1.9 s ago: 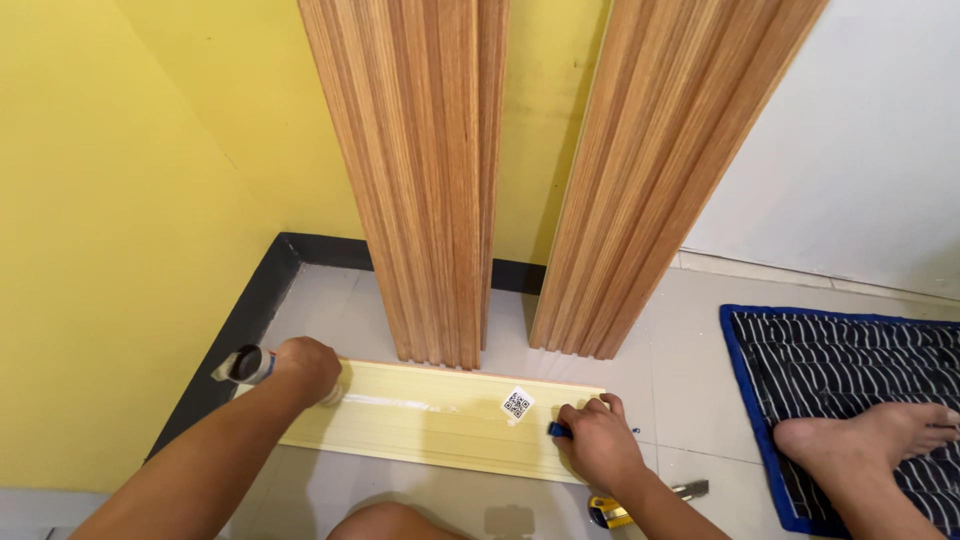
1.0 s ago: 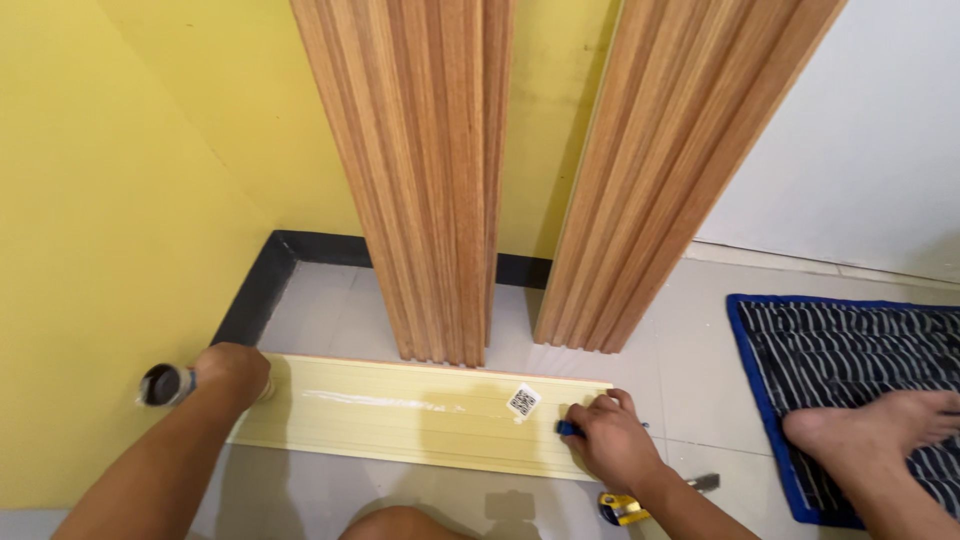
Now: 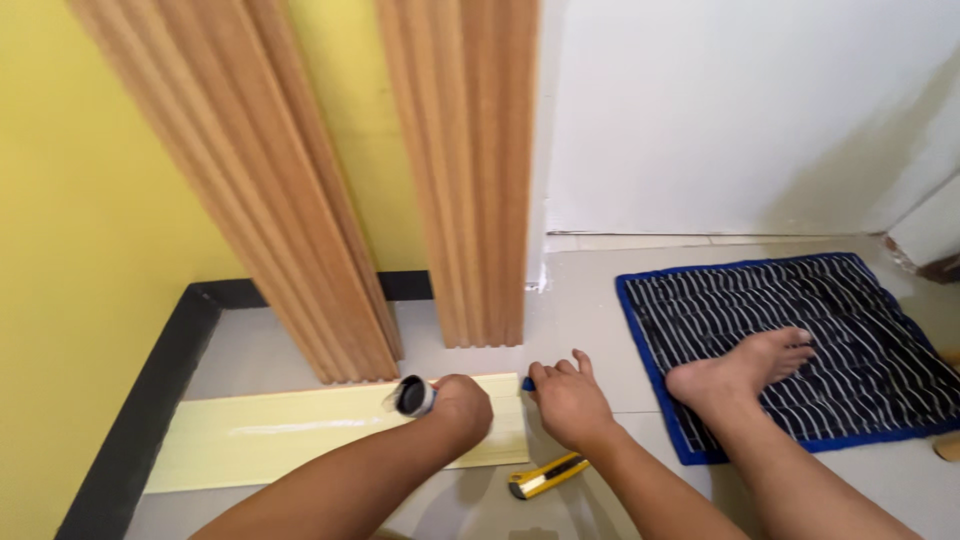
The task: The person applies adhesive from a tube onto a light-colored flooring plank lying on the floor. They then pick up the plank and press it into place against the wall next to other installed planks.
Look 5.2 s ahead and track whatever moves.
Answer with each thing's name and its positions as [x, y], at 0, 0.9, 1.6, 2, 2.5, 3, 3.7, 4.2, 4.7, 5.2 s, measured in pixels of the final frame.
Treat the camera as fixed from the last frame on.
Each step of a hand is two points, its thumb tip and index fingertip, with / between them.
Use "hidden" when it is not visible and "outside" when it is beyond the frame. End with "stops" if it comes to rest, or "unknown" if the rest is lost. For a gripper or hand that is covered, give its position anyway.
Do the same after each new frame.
white adhesive cartridge tube: [435, 401] [455, 384] [336, 408] [275, 417] [195, 435] [146, 439] [123, 446] [121, 448] [104, 450] [169, 423]
blue cone nozzle: [528, 384] [518, 396] [505, 399] [505, 397] [501, 393] [500, 392] [394, 404] [411, 397] [420, 410] [439, 410]
left hand: [465, 424]/[466, 415] [490, 409]/[487, 399] [375, 421]/[372, 417] [312, 430]/[311, 425] [239, 437]/[238, 435] [195, 439]/[191, 434] [176, 443]/[172, 443] [172, 441]/[171, 439] [161, 443]/[157, 443] [216, 427]/[213, 422]
right hand: [538, 391]/[539, 385] [523, 409]/[523, 398] [509, 407]/[511, 397] [505, 404]/[511, 394] [503, 401]/[508, 391] [500, 398]/[506, 391] [394, 418]/[392, 393] [412, 412]/[412, 389] [423, 424]/[424, 402] [441, 424]/[444, 401]

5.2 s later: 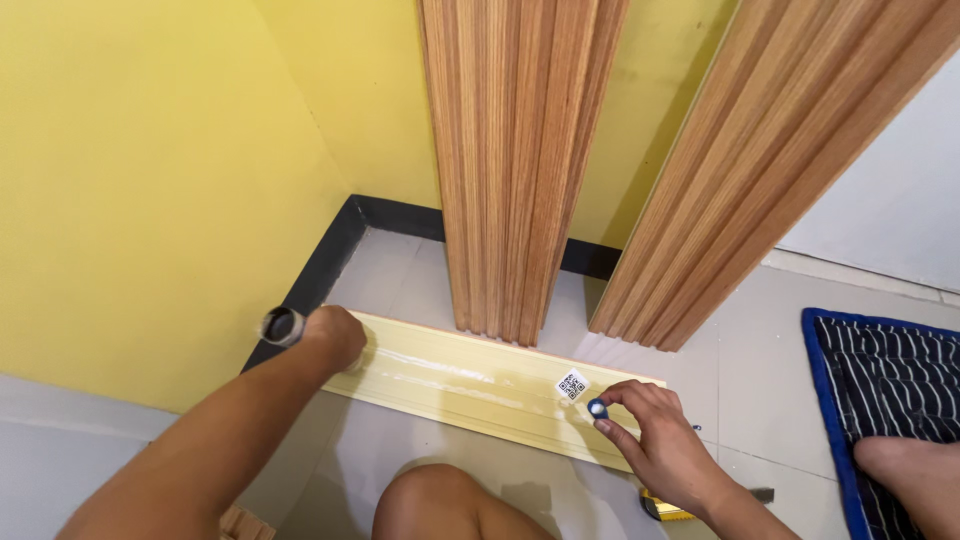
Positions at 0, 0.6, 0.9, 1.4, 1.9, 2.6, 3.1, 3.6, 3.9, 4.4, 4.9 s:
white adhesive cartridge tube: [303, 332] [250, 347] [277, 354] [357, 357] [452, 377] [601, 394] [554, 423] [517, 408] [507, 404] [514, 398] [514, 399]
blue cone nozzle: [597, 408] [616, 415] [627, 417] [697, 431] [746, 437] [749, 421] [708, 399] [676, 374] [646, 374] [629, 390] [619, 388]
left hand: [342, 347]/[338, 342] [293, 357]/[289, 352] [318, 369]/[316, 363] [390, 383]/[388, 373] [481, 409]/[479, 398] [624, 437]/[623, 428] [568, 450]/[565, 421] [533, 431]/[523, 401] [528, 424]/[518, 397] stops
right hand: [601, 425]/[601, 399] [620, 431]/[620, 407] [633, 434]/[635, 412] [704, 450]/[704, 428] [752, 457]/[753, 438] [750, 437]/[753, 421] [707, 407]/[707, 395] [675, 380]/[679, 365] [641, 383]/[649, 370] [627, 403]/[633, 383] [617, 399]/[621, 380]

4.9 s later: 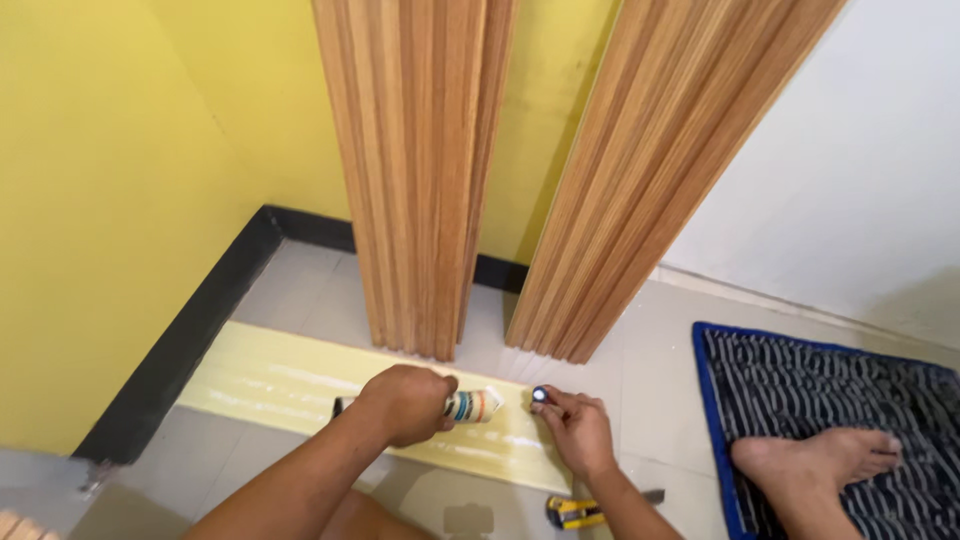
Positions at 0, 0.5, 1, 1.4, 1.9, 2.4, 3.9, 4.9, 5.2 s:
white adhesive cartridge tube: [432, 407] [436, 397] [433, 391] [387, 370] [411, 354] [396, 351] [378, 379] [422, 369] [430, 354]
blue cone nozzle: [540, 396] [555, 401] [558, 395] [558, 395] [556, 393] [561, 376] hidden [629, 393] [629, 393]
left hand: [448, 426]/[441, 401] [450, 417]/[444, 388] [444, 411]/[441, 375] [412, 398]/[417, 377] [434, 371]/[431, 365] [417, 366]/[415, 365] [393, 385]/[416, 356] [446, 381]/[450, 374] [457, 372]/[457, 361]
right hand: [537, 406]/[543, 388] [549, 412]/[553, 389] [555, 411]/[561, 391] [557, 411]/[566, 390] [551, 408]/[559, 388] [558, 390]/[565, 372] [560, 409]/[556, 397] [486, 426]/[504, 356] [460, 399]/[476, 379]

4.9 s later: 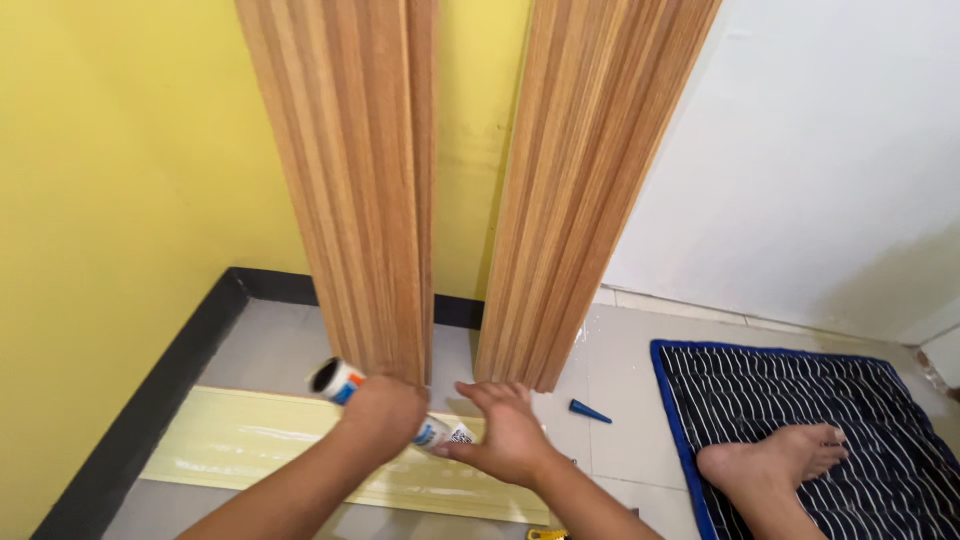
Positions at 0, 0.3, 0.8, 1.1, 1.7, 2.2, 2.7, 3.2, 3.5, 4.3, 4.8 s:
white adhesive cartridge tube: [384, 407] [389, 390] [388, 326] [421, 400] [549, 435] [547, 430] [544, 435] [545, 439] [544, 439] [537, 444] [521, 445]
left hand: [408, 416]/[412, 409] [417, 405]/[417, 395] [387, 375]/[333, 333] [440, 417]/[424, 387] [566, 452]/[544, 416] [566, 445]/[546, 410] [564, 448]/[539, 418] [564, 455]/[544, 420] [564, 455]/[545, 419] [558, 460]/[539, 430] [540, 457]/[526, 432]
right hand: [448, 455]/[461, 385] [420, 430]/[434, 409] [392, 381]/[402, 366] [428, 446]/[433, 432] [552, 455]/[547, 445] [550, 453]/[544, 442] [546, 458]/[544, 450] [551, 461]/[541, 449] [549, 461]/[541, 450] [543, 469]/[539, 454] [527, 469]/[526, 454]

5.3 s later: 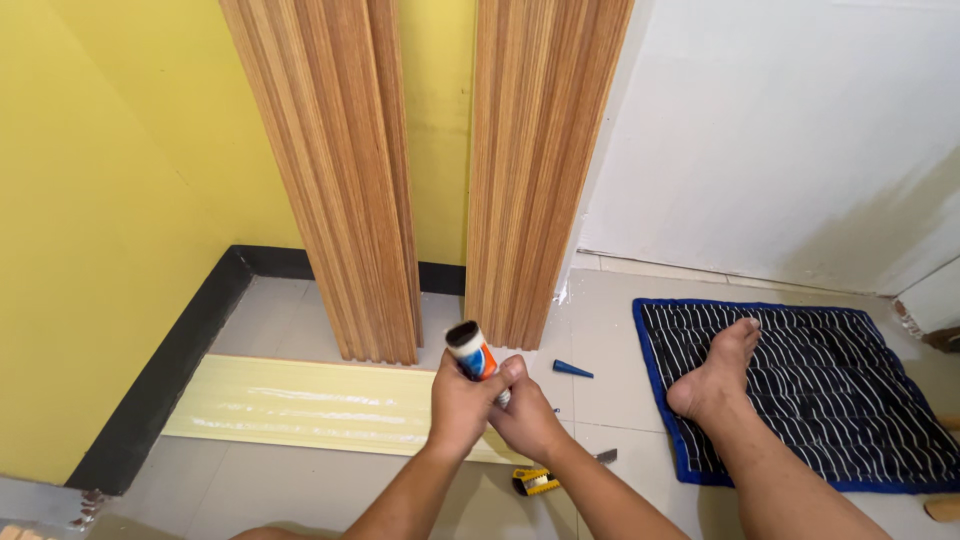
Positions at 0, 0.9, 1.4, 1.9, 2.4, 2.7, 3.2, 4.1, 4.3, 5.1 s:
white adhesive cartridge tube: [480, 364] [472, 374] [441, 406] [441, 412] [443, 427] [448, 430] [450, 429] [443, 426] [440, 426] [420, 424]
left hand: [515, 364]/[485, 356] [483, 377]/[448, 328] [424, 375]/[395, 368] [456, 418]/[438, 392] [467, 440]/[440, 417] [473, 441]/[447, 415] [476, 438]/[448, 416] [470, 435]/[440, 417] [467, 436]/[440, 415] [444, 436]/[424, 416]
right hand: [483, 399]/[498, 375] [466, 386]/[479, 376] [443, 420]/[440, 391] [446, 428]/[445, 413] [453, 445]/[454, 428] [457, 451]/[459, 431] [457, 446]/[460, 430] [446, 446]/[455, 431] [438, 441]/[451, 430] [412, 433]/[419, 419]

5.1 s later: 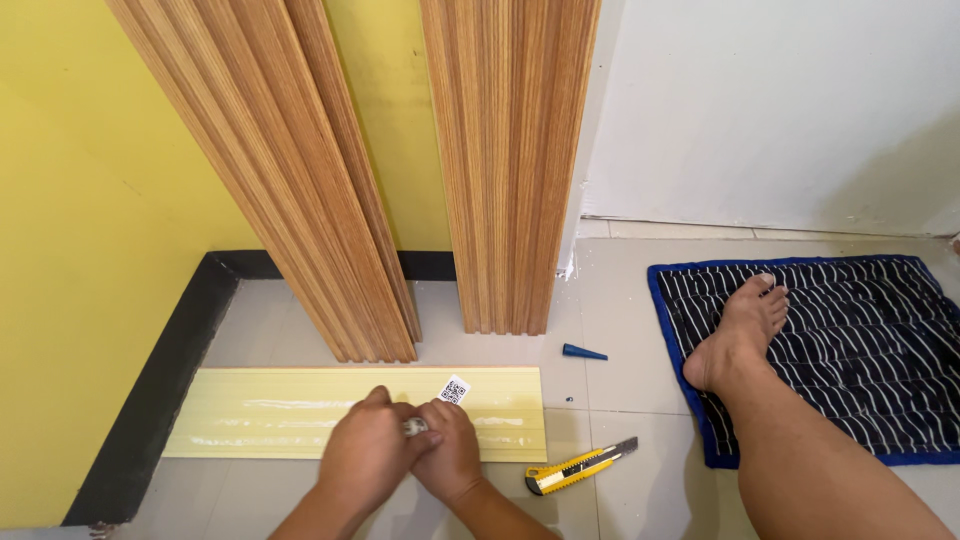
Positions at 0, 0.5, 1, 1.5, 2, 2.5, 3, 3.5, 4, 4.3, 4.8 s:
white adhesive cartridge tube: [415, 428] [396, 440] [419, 432] [446, 431] [472, 430] [368, 396] [388, 372] [393, 368] [377, 370] [360, 371] [328, 375]
left hand: [439, 442]/[417, 421] [368, 442]/[367, 423] [412, 433]/[417, 419] [458, 444]/[468, 431] [463, 417]/[461, 414] [357, 384]/[371, 370] [388, 350]/[389, 334] [383, 360]/[391, 341] [366, 364]/[377, 343] [353, 360]/[358, 342] [319, 360]/[324, 347]
right hand: [411, 435]/[416, 420] [397, 448]/[395, 427] [526, 409]/[499, 362] [651, 376]/[642, 335] [612, 365]/[600, 331] [417, 403]/[414, 369] [381, 376]/[392, 359] [388, 371]/[406, 361] [375, 367]/[394, 361] [358, 368]/[371, 360] [327, 367]/[333, 358]

